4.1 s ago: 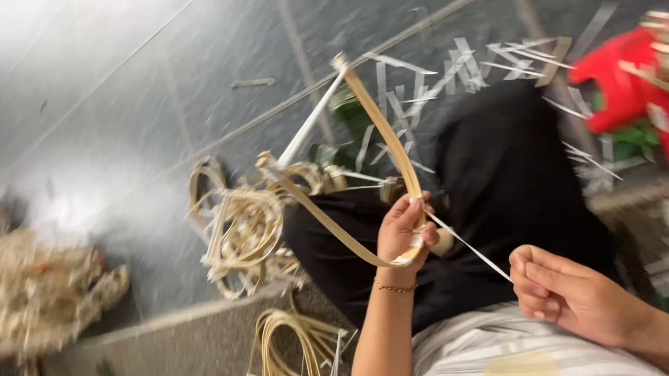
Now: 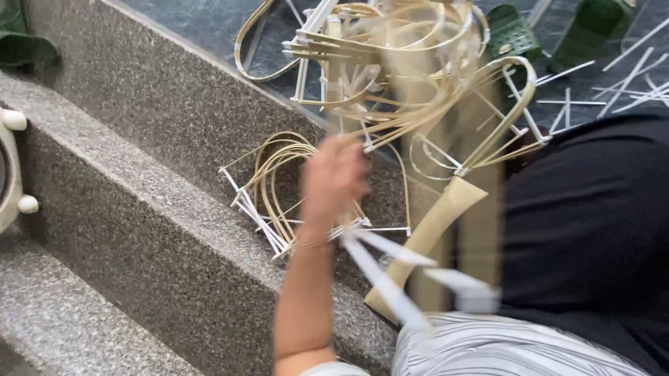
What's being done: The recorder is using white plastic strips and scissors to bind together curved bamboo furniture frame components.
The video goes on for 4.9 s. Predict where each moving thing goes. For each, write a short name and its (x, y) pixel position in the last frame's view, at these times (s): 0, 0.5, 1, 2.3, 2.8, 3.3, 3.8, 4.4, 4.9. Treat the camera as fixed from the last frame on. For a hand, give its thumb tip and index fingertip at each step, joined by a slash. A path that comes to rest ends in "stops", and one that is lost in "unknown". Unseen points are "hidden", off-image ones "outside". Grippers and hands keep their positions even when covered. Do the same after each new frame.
bound bamboo arch frame with white crossbar: (502, 89) (495, 91) outside outside outside hidden hidden hidden hidden
left hand: (359, 160)/(363, 151) (495, 136)/(486, 136) outside outside (361, 81)/(364, 90) (556, 238)/(559, 200) (583, 248)/(586, 230) (540, 220)/(537, 202) (561, 50)/(562, 56)

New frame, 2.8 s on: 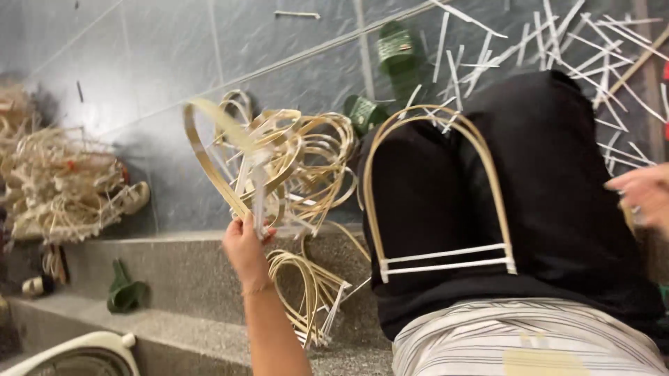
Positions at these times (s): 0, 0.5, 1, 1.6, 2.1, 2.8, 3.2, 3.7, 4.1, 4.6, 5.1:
curved bamboo arch with white crossbar: (423, 108) (444, 119) (505, 121) (466, 136) (298, 34) (508, 94) (520, 91) (545, 61) (562, 70) (511, 108) (502, 121)
curved bamboo arch with white crossbar: (423, 118) (426, 135) (500, 127) (507, 150) stops
yellow and black glove: (623, 161) (623, 161) (623, 161) (623, 161) (623, 161) (583, 216) (613, 97) (554, 60) (539, 46) (517, 78) (570, 41)
left hand: (247, 214)/(256, 215) (402, 247)/(385, 223) (406, 250)/(417, 231) (385, 241)/(384, 227) (317, 149)/(332, 143) (493, 100)/(505, 102) (505, 102)/(520, 108) (484, 114)/(498, 112) (469, 125)/(490, 116) (506, 112)/(509, 108) (493, 129)/(496, 124)
right hand: (611, 207)/(601, 194) (522, 235)/(527, 191) (599, 234)/(564, 190) (612, 250)/(588, 230) outside (567, 216)/(560, 209) (603, 104)/(569, 99) (511, 82)/(505, 82) (523, 62)/(530, 48) (499, 85)/(502, 89) (521, 65)/(528, 51)

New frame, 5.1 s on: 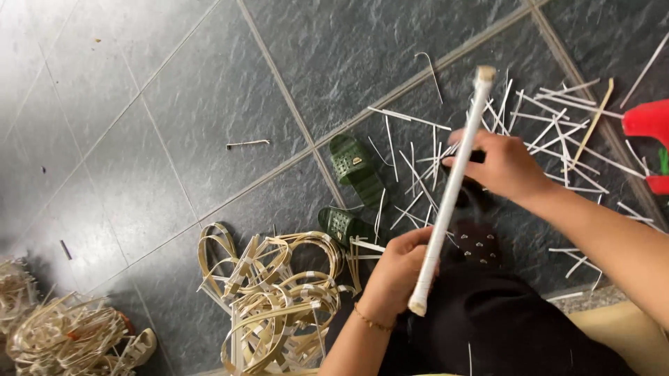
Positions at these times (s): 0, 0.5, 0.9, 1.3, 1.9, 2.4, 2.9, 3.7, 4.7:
curved bamboo arch with white crossbar: (452, 198) (464, 213) (453, 202) (433, 209) (480, 184) (413, 256) (400, 263) (400, 263) (408, 259)
curved bamboo arch with white crossbar: (435, 347) (435, 347) (435, 347) (435, 347) (435, 347) (435, 347) (391, 307) (389, 305) (397, 302)
yellow and black glove: (473, 178) (488, 136) (476, 154) (546, 230) (554, 343) stops
left hand: (434, 249)/(439, 229) (422, 261)/(432, 238) (419, 253)/(429, 239) (385, 241)/(397, 220) (323, 343)/(319, 311) (367, 355)/(345, 332) (385, 373)/(361, 350) (383, 372)/(362, 353) (385, 360)/(361, 343)
right hand: (444, 173)/(446, 154) (467, 125)/(482, 102) (466, 137)/(474, 117) (544, 209)/(540, 197) (595, 274)/(568, 264) (533, 343)/(525, 312) (509, 340)/(502, 306) (509, 342)/(500, 309) (499, 340)/(495, 310)

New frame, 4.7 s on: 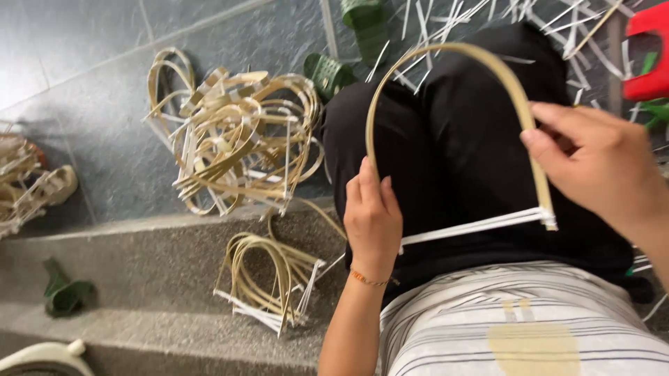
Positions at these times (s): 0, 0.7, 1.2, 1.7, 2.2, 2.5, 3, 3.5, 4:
curved bamboo arch with white crossbar: (450, 47) (447, 48) (447, 50) (444, 52) (439, 67) (460, 38) (489, 88) (443, 135) (434, 137)
curved bamboo arch with white crossbar: (450, 50) (447, 53) (448, 57) (445, 60) (439, 77) (463, 49) (469, 92) (432, 133) (425, 124)
left hand: (385, 179)/(365, 157) (380, 177)/(362, 158) (387, 185)/(369, 163) (386, 184)/(367, 163) (372, 194)/(373, 177) (357, 176)/(355, 156) (377, 154)/(373, 134) (369, 170)/(366, 153) (388, 161)/(370, 128)
right hand: (521, 136)/(525, 108) (523, 144)/(516, 126) (534, 139)/(520, 128) (535, 146)/(521, 132) (537, 168)/(524, 145) (549, 124)/(539, 95) (533, 104)/(530, 89) (515, 132)/(509, 107) (475, 156)/(484, 104)

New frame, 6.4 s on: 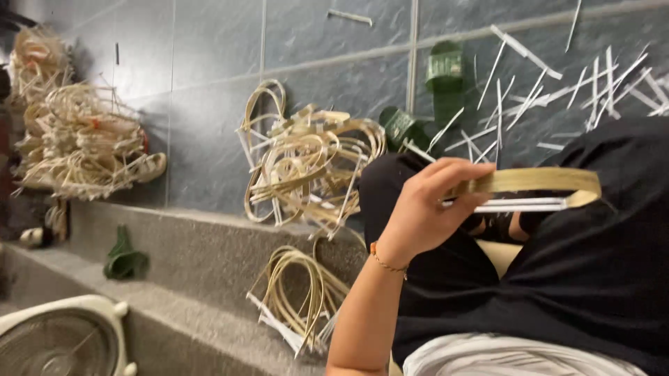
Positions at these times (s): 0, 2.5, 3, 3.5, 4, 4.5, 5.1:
curved bamboo arch with white crossbar: (528, 178) (496, 199) (490, 211) (495, 221) (483, 230) (502, 236) (480, 233)
curved bamboo arch with white crossbar: (528, 185) (495, 205) (489, 217) (494, 228) (482, 236) (501, 242) (479, 239)
long white plastic strip: hidden (664, 248) (660, 183) (614, 339) (596, 315) (548, 173) (509, 193)
left hand: (480, 196)/(487, 167) (451, 221)/(451, 201) (446, 228)/(449, 207) (463, 241)/(458, 213) (467, 251)/(472, 219) (462, 249)/(480, 229) (467, 246)/(472, 228)

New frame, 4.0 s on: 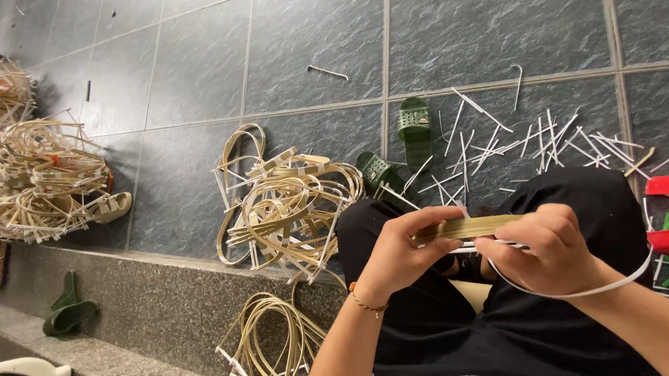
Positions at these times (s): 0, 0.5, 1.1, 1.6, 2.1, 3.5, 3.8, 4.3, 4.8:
curved bamboo arch with white crossbar: (470, 225) (489, 228) (468, 229) (459, 242) (481, 242) (478, 241) (481, 238) (476, 246) (472, 239)
curved bamboo arch with white crossbar: (470, 231) (489, 234) (467, 235) (459, 247) (481, 249) (478, 248) (480, 245) (476, 253) (471, 245)
long white plastic strip: (580, 295) (524, 171) (492, 189) (548, 265) (497, 169) (470, 257) (501, 311) (553, 225) (451, 219)
left hand: (457, 246)/(460, 216) (452, 245)/(469, 221) (457, 241)/(460, 226) (465, 259)/(464, 238) (466, 264)/(470, 235) (469, 258)/(470, 233) (466, 257)/(471, 237) (471, 270)/(467, 232) (464, 255)/(468, 233)
right hand: (477, 245)/(479, 247) (453, 197)/(469, 204) (484, 238)/(483, 230) (478, 240)/(477, 231) (508, 143)/(515, 145) (482, 287)/(475, 277) (486, 296)/(485, 282) (463, 223)/(471, 231) (497, 241)/(499, 235)

